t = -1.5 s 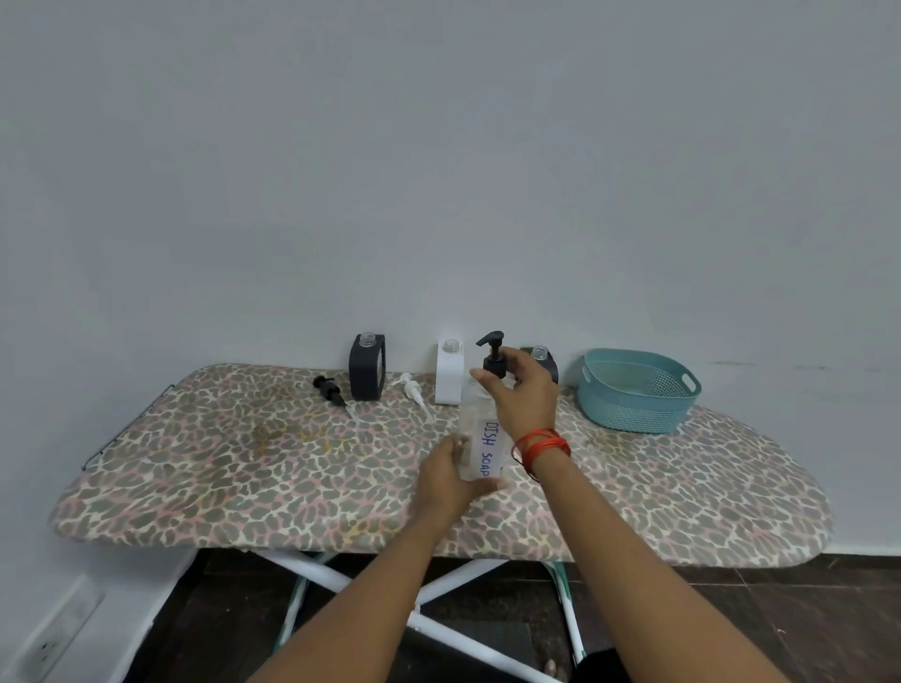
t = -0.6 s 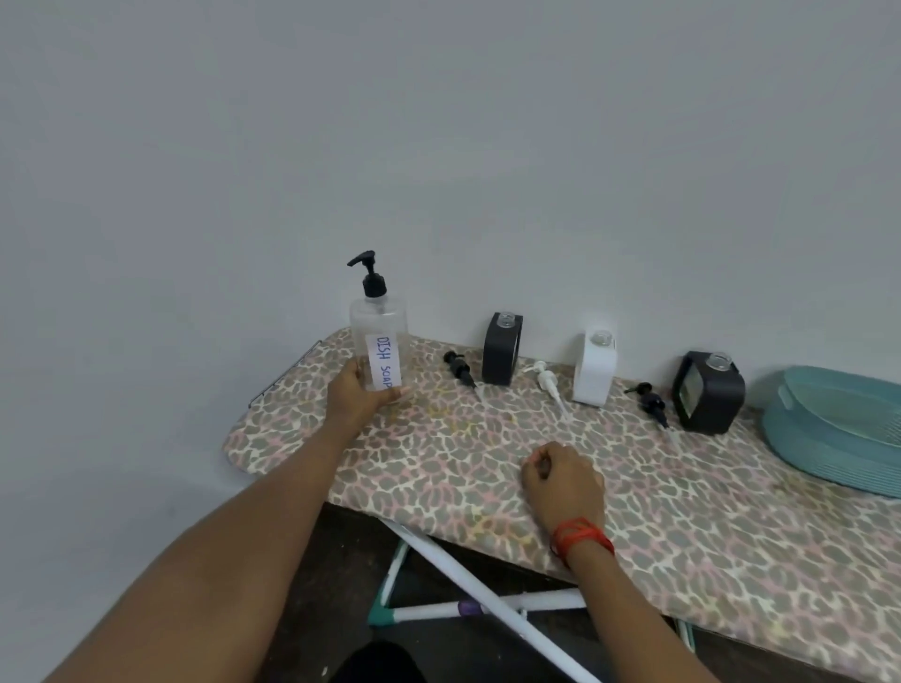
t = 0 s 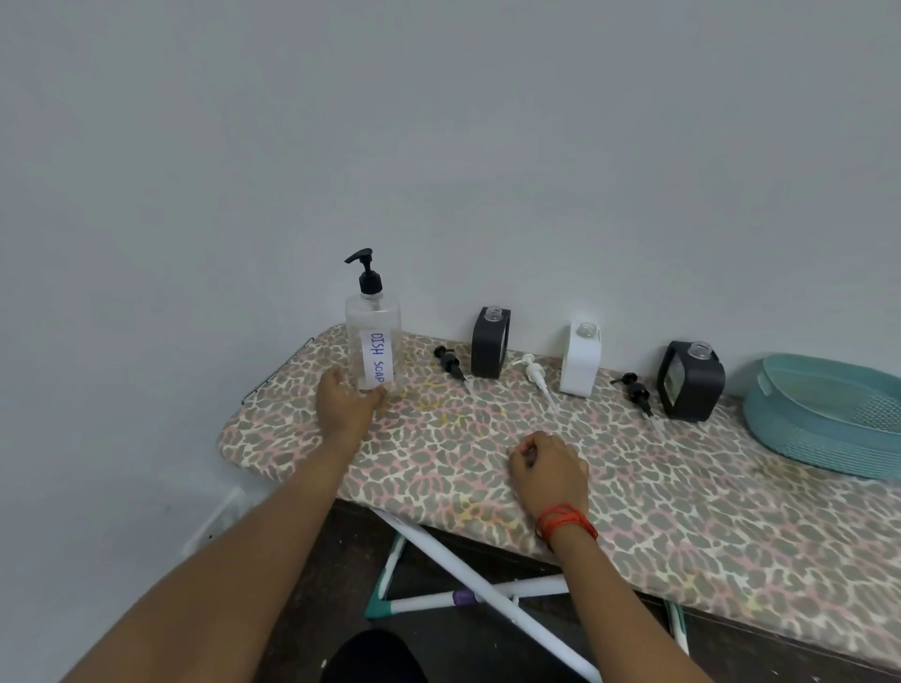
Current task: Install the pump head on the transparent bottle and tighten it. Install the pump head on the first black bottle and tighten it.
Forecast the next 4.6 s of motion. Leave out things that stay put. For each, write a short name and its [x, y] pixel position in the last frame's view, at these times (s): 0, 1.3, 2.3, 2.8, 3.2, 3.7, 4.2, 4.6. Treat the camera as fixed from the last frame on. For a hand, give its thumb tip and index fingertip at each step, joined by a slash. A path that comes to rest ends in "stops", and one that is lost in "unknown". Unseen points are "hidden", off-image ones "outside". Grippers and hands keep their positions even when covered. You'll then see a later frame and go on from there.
small black bottle: [490, 342] [494, 353] [486, 422] [483, 419] [482, 419] [480, 418] [526, 344] [646, 304]
black pump head: [449, 362] [449, 362] [449, 362] [448, 356] [483, 281] [480, 349] [539, 267] [678, 169]
left hand: [385, 389]/[342, 373] [474, 428]/[456, 404] [505, 460]/[458, 379] [502, 451]/[453, 370] [502, 453]/[455, 379] [506, 458]/[459, 377] [562, 392]/[499, 287] [707, 368]/[606, 201]
right hand: [517, 449]/[519, 454] [481, 331]/[502, 335] [474, 352]/[480, 353] [441, 368]/[454, 365] [472, 291]/[480, 280] [472, 369]/[475, 348] [505, 297]/[544, 279] [689, 206]/[683, 179]

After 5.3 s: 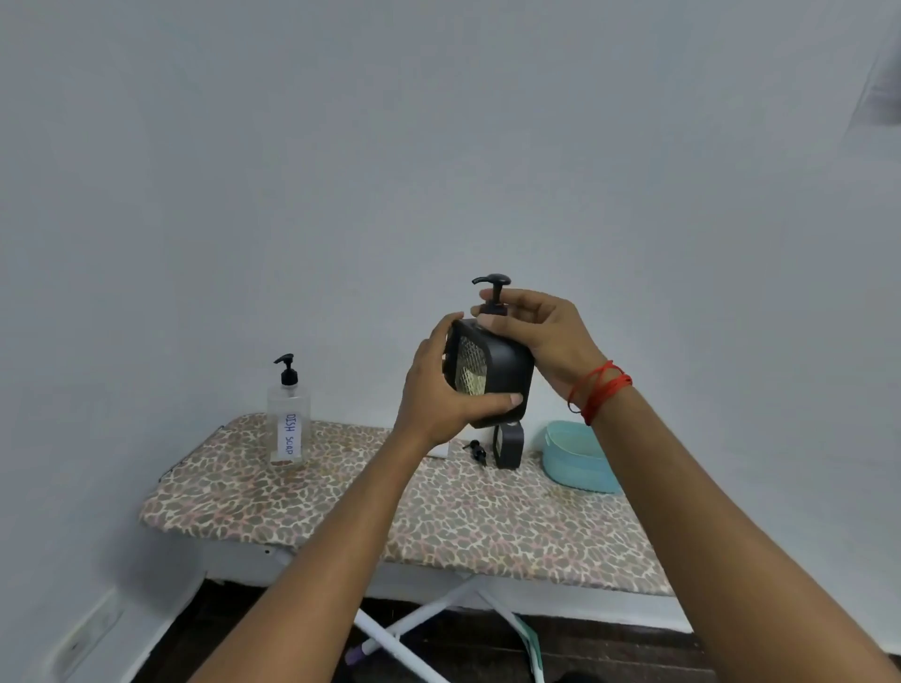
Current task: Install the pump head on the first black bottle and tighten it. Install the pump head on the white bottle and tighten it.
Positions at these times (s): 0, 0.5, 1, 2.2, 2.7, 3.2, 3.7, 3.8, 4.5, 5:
small black bottle: [489, 372] [468, 369] [468, 362] [448, 389] [446, 404] [405, 420] [382, 418] stops
black pump head: [494, 300] [467, 296] [488, 304] [455, 341] [448, 355] [408, 388] [384, 390] stops
left hand: [518, 398]/[465, 314] [495, 394]/[445, 325] [506, 398]/[449, 333] [469, 419]/[426, 351] [461, 432]/[428, 376] [412, 444]/[395, 410] [378, 446]/[371, 422] [378, 445]/[369, 426] [414, 496]/[406, 475] [416, 477]/[397, 457]
right hand: [485, 321]/[486, 299] [466, 316]/[458, 301] [454, 314]/[475, 319] [435, 319]/[457, 322] [426, 336]/[452, 342] [450, 449]/[453, 461] [447, 477]/[447, 489] [447, 477]/[448, 490] [432, 417]/[452, 424] [428, 423]/[438, 429]

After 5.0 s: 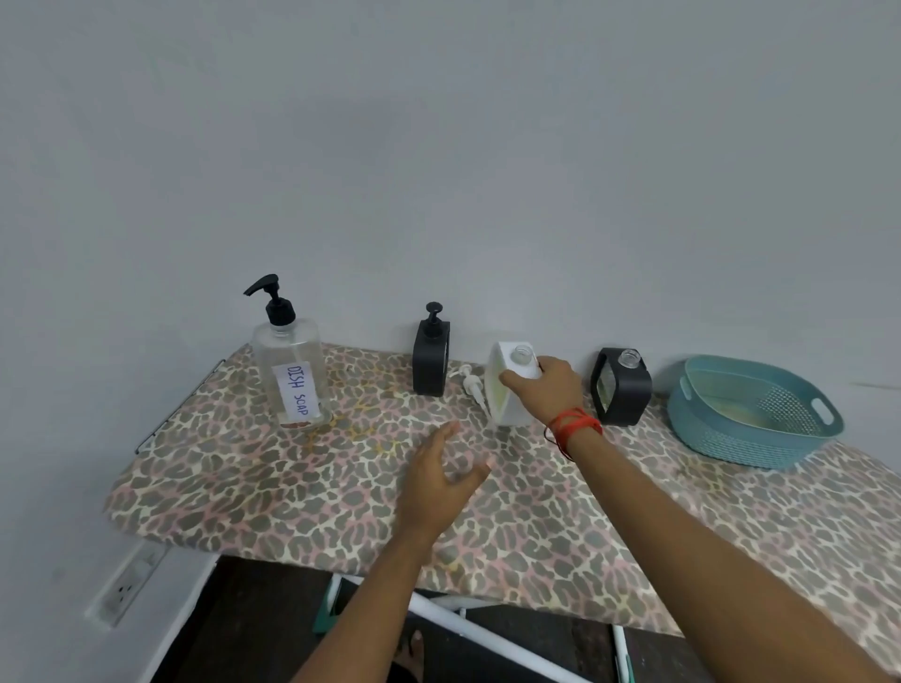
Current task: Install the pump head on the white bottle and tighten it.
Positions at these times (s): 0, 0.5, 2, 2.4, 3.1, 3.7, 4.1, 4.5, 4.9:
small white bottle: [510, 383] [466, 444] [523, 484] [627, 530] [700, 499] [672, 467] [704, 475] [689, 485] [668, 479]
white pump head: [473, 384] [473, 384] [581, 334] [708, 405] [807, 311] [757, 299] [825, 307] [780, 329] [738, 339]
left hand: [488, 462]/[457, 422] [502, 481]/[448, 412] [580, 573]/[487, 421] [714, 675]/[589, 443] outside/[624, 356] [787, 636]/[607, 344] [799, 633]/[661, 357] [813, 675]/[641, 367] [761, 626]/[642, 377]
right hand: [504, 376]/[519, 385] [461, 419]/[470, 445] [568, 366]/[576, 328] [675, 510]/[698, 423] outside/[866, 294] [834, 397]/[767, 273] [737, 395]/[756, 221] [691, 407]/[714, 279] [664, 404]/[666, 356]

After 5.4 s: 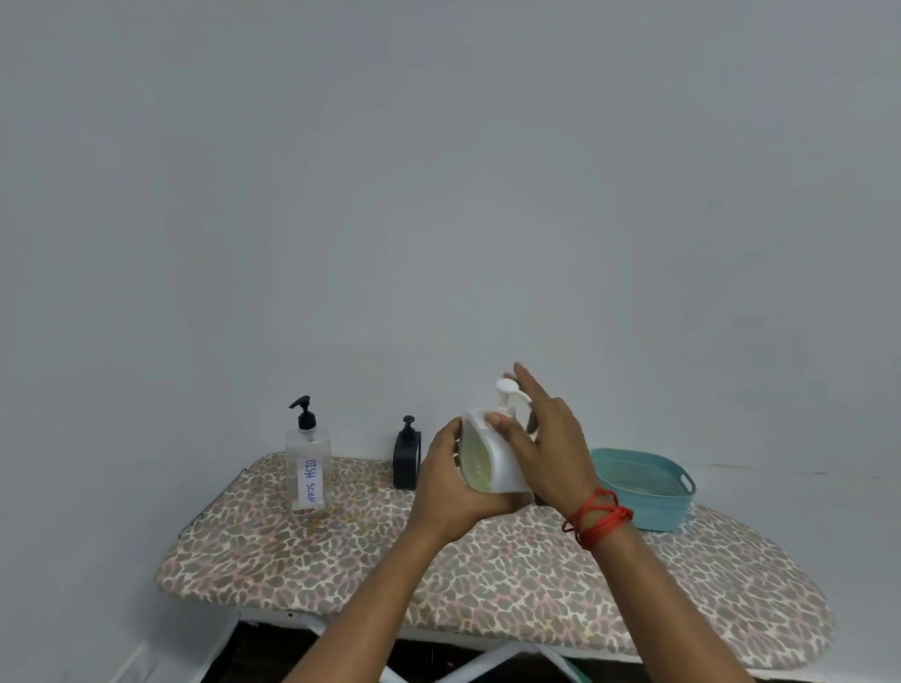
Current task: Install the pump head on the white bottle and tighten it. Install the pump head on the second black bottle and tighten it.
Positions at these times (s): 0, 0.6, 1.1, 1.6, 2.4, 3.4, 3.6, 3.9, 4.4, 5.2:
small white bottle: [493, 452] [508, 470] [490, 455] [467, 459] [471, 451] stops
white pump head: [507, 399] [514, 418] [500, 415] [476, 431] stops
small black bottle: [547, 483] [547, 483] [547, 483] [547, 483] [547, 483] [545, 474] [546, 474] [546, 475] [540, 477] [496, 510]
black pump head: hidden hidden hidden hidden [504, 478] [590, 527] [588, 529] [588, 528] [585, 526] [556, 401]
left hand: [531, 494]/[486, 422] [536, 511]/[495, 431] [500, 515]/[450, 459] [456, 527]/[430, 502] [453, 531]/[430, 505] [555, 495]/[523, 450] [562, 496]/[532, 457] [567, 491]/[531, 454] [556, 497]/[525, 455] [516, 541]/[486, 477]
right hand: [485, 410]/[507, 368] [489, 443]/[507, 445] [481, 437]/[503, 444] [460, 444]/[477, 447] [506, 480]/[509, 479] [591, 526]/[597, 520] [587, 527]/[594, 521] [586, 527]/[594, 521] [585, 527]/[595, 519] [554, 409]/[553, 399]

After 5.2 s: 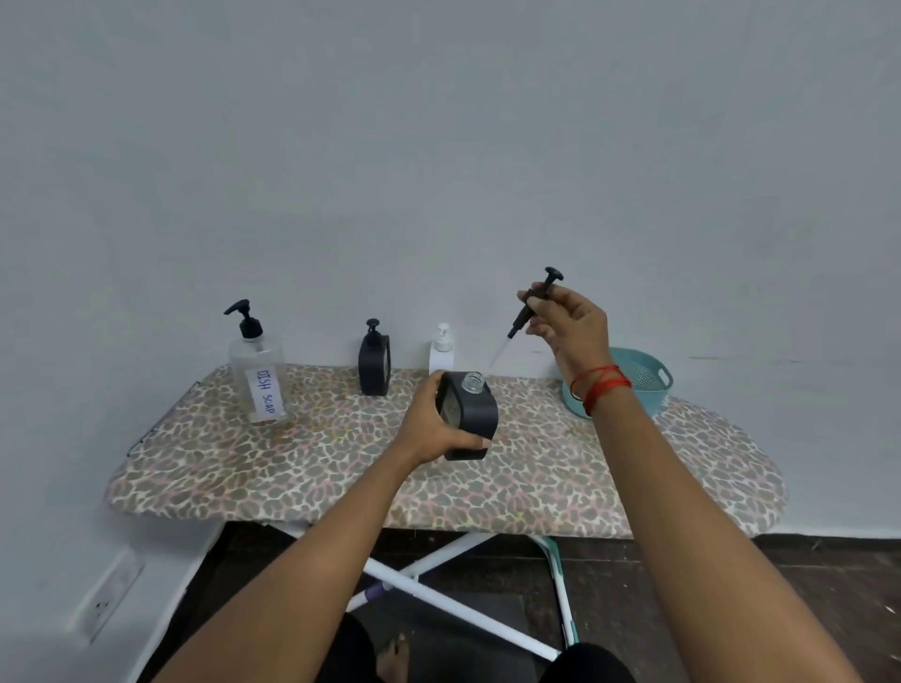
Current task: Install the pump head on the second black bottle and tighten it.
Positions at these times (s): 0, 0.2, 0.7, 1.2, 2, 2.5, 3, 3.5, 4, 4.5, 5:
small black bottle: [467, 414] [472, 409] [468, 389] [473, 382] [475, 382] [472, 393] [475, 393] [462, 400] [465, 409] [460, 402] [514, 386]
black pump head: [536, 294] [511, 308] [478, 333] [480, 322] [484, 322] [479, 330] [484, 331] [465, 348] [469, 361] [461, 350] [524, 341]
left hand: [489, 445]/[457, 381] [488, 441]/[460, 375] [490, 419]/[461, 355] [497, 408]/[466, 337] [498, 408]/[467, 338] [494, 421]/[468, 347] [495, 422]/[472, 355] [489, 430]/[446, 359] [487, 440]/[451, 367] [486, 429]/[444, 362] [537, 428]/[506, 372]
right hand: [533, 304]/[532, 293] [508, 323]/[509, 306] [471, 355]/[474, 333] [484, 338]/[481, 318] [457, 335]/[479, 310] [471, 350]/[466, 335] [458, 345]/[481, 322] [472, 355]/[486, 324] [457, 358]/[462, 332] [503, 327]/[503, 335] [507, 372]/[529, 383]

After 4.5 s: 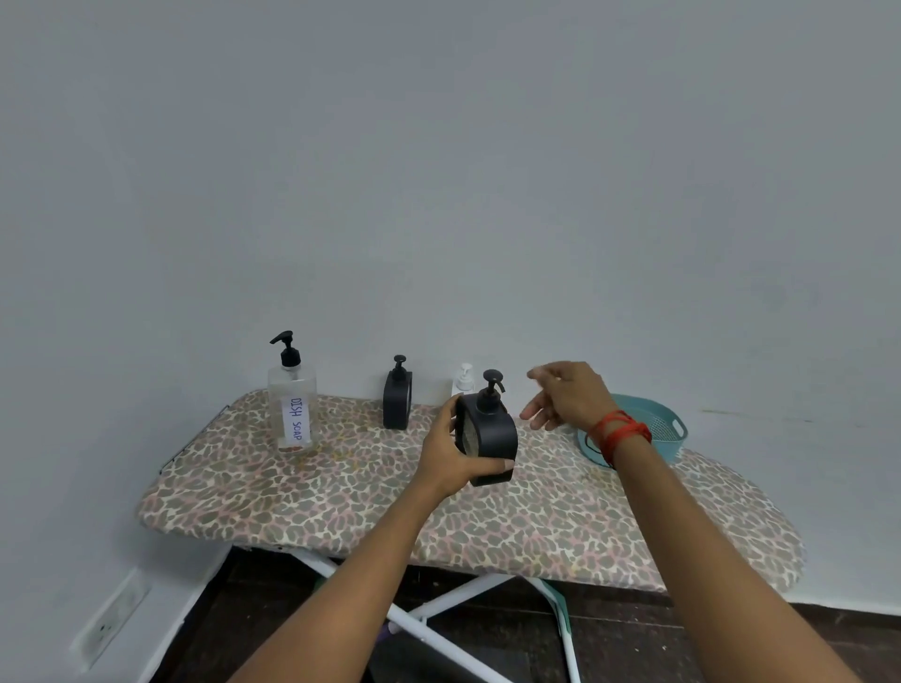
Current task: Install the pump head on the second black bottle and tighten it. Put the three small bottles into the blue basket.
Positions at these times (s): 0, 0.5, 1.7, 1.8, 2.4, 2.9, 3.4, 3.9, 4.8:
small white bottle: [463, 387] [463, 387] [463, 387] [463, 387] [463, 387] [463, 387] [458, 403] [490, 387] [645, 396]
white pump head: [466, 375] [466, 375] [466, 375] [466, 375] [466, 375] [466, 375] [465, 373] [502, 361] [655, 367]
small black bottle: [487, 439] [537, 428] [606, 415] stops
black pump head: [490, 390] [549, 385] [617, 397] stops
left hand: [512, 467]/[473, 400] [560, 469]/[531, 413] [573, 485]/[550, 455] [573, 486]/[549, 457] [573, 485]/[550, 457] [514, 487]/[497, 458] [424, 463]/[402, 445] [472, 477]/[449, 443] [601, 491]/[577, 459]
right hand: [532, 370]/[530, 378] [533, 413]/[553, 425] [598, 409]/[614, 425] [597, 409]/[615, 425] [593, 405]/[612, 421] [542, 414]/[551, 411] [445, 388]/[463, 393] [486, 374]/[497, 382] [637, 379]/[651, 386]

